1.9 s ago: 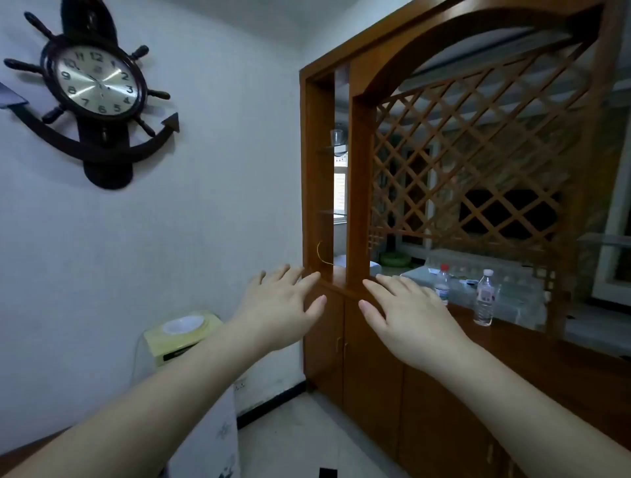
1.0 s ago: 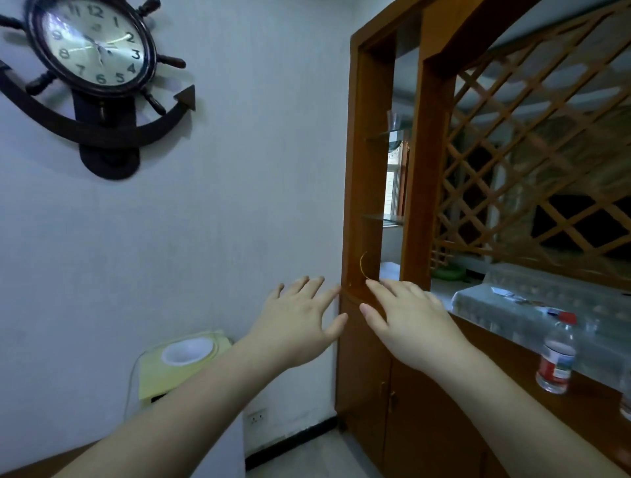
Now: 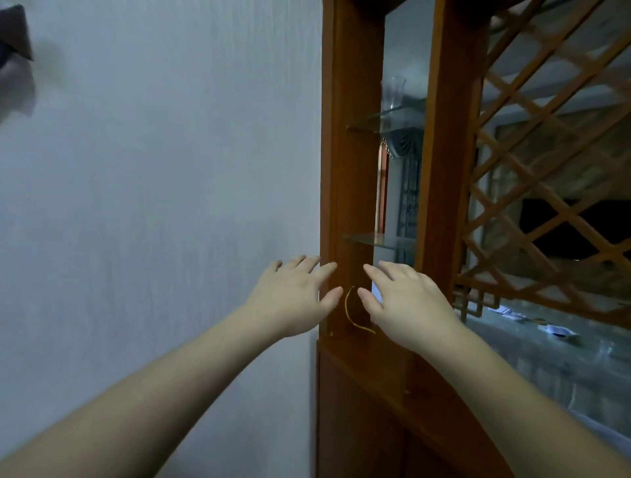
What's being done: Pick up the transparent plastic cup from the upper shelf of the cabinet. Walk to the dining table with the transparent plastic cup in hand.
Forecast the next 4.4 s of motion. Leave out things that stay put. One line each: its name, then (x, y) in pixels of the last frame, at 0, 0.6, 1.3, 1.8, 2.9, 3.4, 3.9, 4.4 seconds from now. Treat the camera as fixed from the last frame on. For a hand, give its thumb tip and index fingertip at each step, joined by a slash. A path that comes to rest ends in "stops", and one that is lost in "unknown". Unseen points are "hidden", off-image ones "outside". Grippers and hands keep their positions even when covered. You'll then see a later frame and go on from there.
transparent plastic cup: (392, 94) (392, 94) (392, 94) (392, 94) (376, 97) (339, 124) (328, 173) (363, 203)
left hand: (343, 283)/(335, 255) (348, 209)/(344, 194) (349, 158)/(351, 143) (370, 123)/(368, 105) (358, 117)/(354, 108) (342, 135)/(344, 127) (326, 181)/(332, 177) (351, 208)/(367, 209)
right hand: (357, 285)/(364, 259) (356, 210)/(363, 193) (357, 140)/(366, 124) (377, 95)/(388, 72) (362, 79)/(382, 78) (332, 112)/(341, 110) (315, 161)/(333, 156) (344, 188)/(366, 183)

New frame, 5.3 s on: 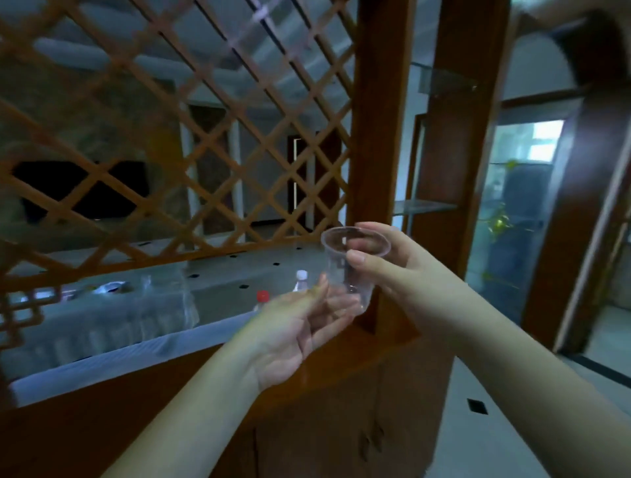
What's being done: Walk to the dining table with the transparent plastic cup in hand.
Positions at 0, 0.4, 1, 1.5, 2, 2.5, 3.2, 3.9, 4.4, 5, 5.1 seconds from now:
transparent plastic cup: (352, 268) (443, 285) outside outside outside outside outside outside outside outside outside
left hand: (325, 276)/(346, 291) (417, 285)/(432, 300) outside outside outside outside outside outside outside outside outside
right hand: (350, 258)/(353, 224) (438, 280)/(455, 249) outside outside outside outside outside outside outside outside outside

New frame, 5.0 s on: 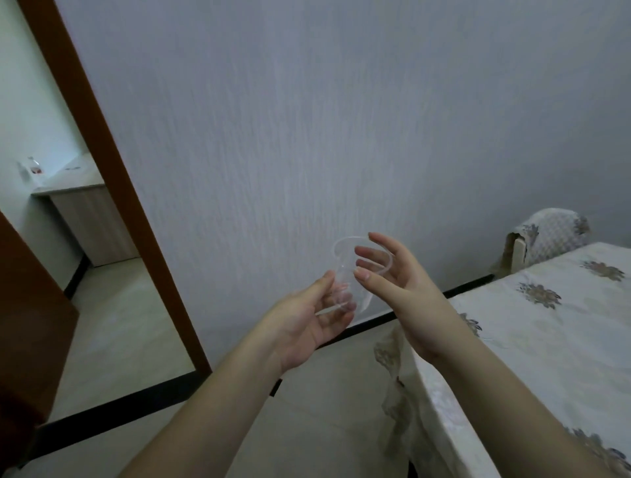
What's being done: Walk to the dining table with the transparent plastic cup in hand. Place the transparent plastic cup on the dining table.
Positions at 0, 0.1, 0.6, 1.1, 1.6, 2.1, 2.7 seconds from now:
transparent plastic cup: (358, 272) (360, 259) (359, 224) (427, 246) (486, 280) (482, 294) (481, 300)
left hand: (337, 272)/(349, 287) (341, 258)/(352, 275) (347, 225)/(358, 237) (418, 248)/(423, 260) (472, 281)/(476, 287) (474, 287)/(477, 299) (474, 293)/(479, 299)
right hand: (359, 276)/(366, 237) (361, 260)/(369, 227) (347, 219)/(367, 202) (416, 244)/(439, 230) (474, 273)/(499, 264) (470, 286)/(496, 286) (470, 292)/(496, 295)

